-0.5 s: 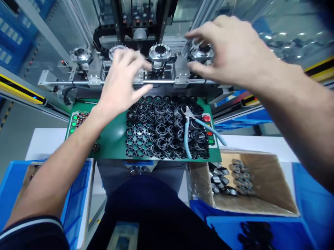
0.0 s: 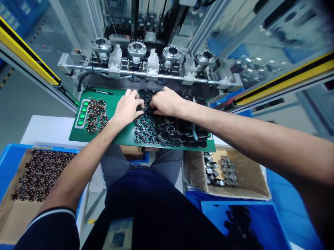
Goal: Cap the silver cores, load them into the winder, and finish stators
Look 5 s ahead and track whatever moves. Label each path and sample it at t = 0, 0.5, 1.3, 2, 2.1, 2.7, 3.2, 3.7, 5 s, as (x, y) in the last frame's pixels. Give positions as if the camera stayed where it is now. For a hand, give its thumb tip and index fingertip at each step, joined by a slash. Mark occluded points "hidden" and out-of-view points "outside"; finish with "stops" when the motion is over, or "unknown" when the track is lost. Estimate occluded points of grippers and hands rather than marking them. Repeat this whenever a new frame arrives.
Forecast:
black-capped silver core: hidden (116, 118) (122, 137) (125, 136) (124, 135) (115, 120) (93, 25) (99, 42) (98, 42)
black-capped silver core: hidden (276, 125) (219, 149) (218, 146) (223, 148) (250, 132) (143, 29) (137, 47) (133, 46)
left hand: (142, 112)/(142, 110) (124, 126)/(113, 114) (128, 140)/(121, 133) (130, 137)/(126, 132) (129, 137)/(126, 130) (121, 126)/(114, 115) (100, 36)/(91, 18) (100, 51)/(95, 37) (99, 49)/(92, 29)
right hand: (154, 110)/(155, 111) (248, 136)/(297, 110) (212, 149)/(220, 146) (213, 147)/(219, 143) (214, 146)/(220, 142) (238, 132)/(252, 126) (144, 41)/(139, 24) (136, 55)/(134, 44) (140, 45)/(142, 30)

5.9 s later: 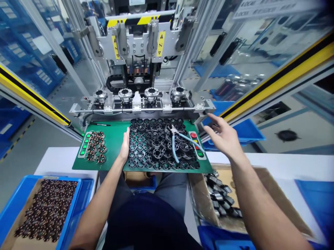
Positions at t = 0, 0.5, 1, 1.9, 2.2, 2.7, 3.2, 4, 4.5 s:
copper-wound stator: (101, 159) (101, 159) (101, 159) (100, 162) (99, 161) (139, 216) (150, 196) (144, 205) (152, 209)
left hand: (127, 130)/(131, 126) (120, 122)/(119, 113) unknown
right hand: (202, 126)/(203, 112) (182, 101)/(180, 88) (155, 99)/(155, 87) (199, 160)/(198, 154) (196, 158)/(197, 154) (152, 217)/(148, 192) (151, 200)/(150, 185) (143, 209)/(142, 190) (152, 211)/(150, 189)

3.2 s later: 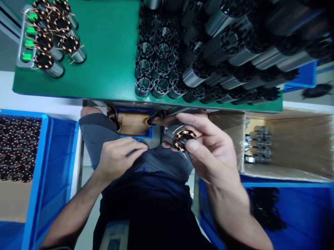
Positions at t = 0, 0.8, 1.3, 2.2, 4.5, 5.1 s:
copper-wound stator: (181, 138) (157, 152) (180, 161) (149, 155) (169, 159) (167, 169)
left hand: (144, 148)/(146, 150) (148, 149)/(148, 147) (148, 148)/(143, 149) (166, 155)/(152, 143) (167, 170)/(175, 164) (167, 172)/(172, 162)
right hand: (181, 144)/(176, 120) (155, 158)/(152, 132) (177, 163)/(172, 128) (194, 139)/(193, 139) (171, 171)/(175, 169) (176, 176)/(190, 184)

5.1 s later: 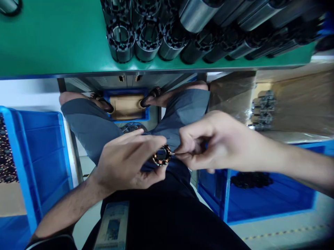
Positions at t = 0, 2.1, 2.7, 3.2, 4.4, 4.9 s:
copper-wound stator: (161, 155) outside stops
copper-wound stator: hidden (161, 120) (166, 108) (166, 109) (156, 137) (146, 126)
left hand: (161, 157)/(166, 145) (145, 141)/(146, 118) (150, 117)/(143, 115) (152, 117)/(150, 121) (163, 139)/(160, 123) (165, 127)/(153, 114)
right hand: (173, 161)/(189, 166) (155, 128)/(141, 103) (163, 115)/(163, 90) (161, 116)/(159, 94) (160, 126)/(166, 119) (156, 134)/(160, 135)

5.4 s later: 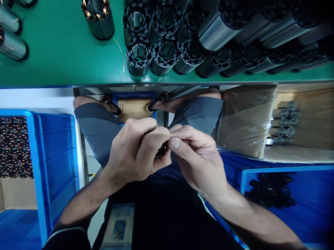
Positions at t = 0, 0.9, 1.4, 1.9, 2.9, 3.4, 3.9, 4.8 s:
copper-wound stator: (161, 149) (157, 151) (159, 153) (153, 156) (92, 54) (97, 45) stops
copper-wound stator: (10, 43) (10, 43) (10, 43) (10, 43) (10, 43) outside (165, 148) (168, 134)
left hand: (171, 145)/(166, 136) (163, 156)/(170, 143) (166, 160)/(170, 146) (161, 159)/(163, 148) (105, 63)/(92, 59) (20, 64)/(3, 62) (149, 164)/(148, 156) (156, 136)/(155, 139)
right hand: (165, 142)/(167, 140) (191, 169)/(190, 153) (189, 173)/(190, 159) (188, 166)/(213, 162) (170, 160)/(170, 163) (164, 162)/(163, 163) (162, 148)/(150, 133) (163, 139)/(162, 120)

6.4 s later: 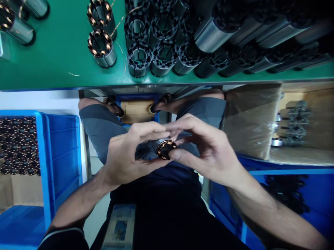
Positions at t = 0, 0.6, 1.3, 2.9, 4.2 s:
copper-wound stator: (166, 149) (160, 138) (163, 149) (173, 163) (67, 29)
left hand: (176, 160)/(174, 132) (176, 138)/(166, 127) (173, 145)/(174, 137) (168, 162)/(180, 159) (41, 37)/outside
right hand: (160, 155)/(162, 135) (168, 147)/(178, 146) (169, 145)/(174, 145) (179, 169)/(199, 175) unknown

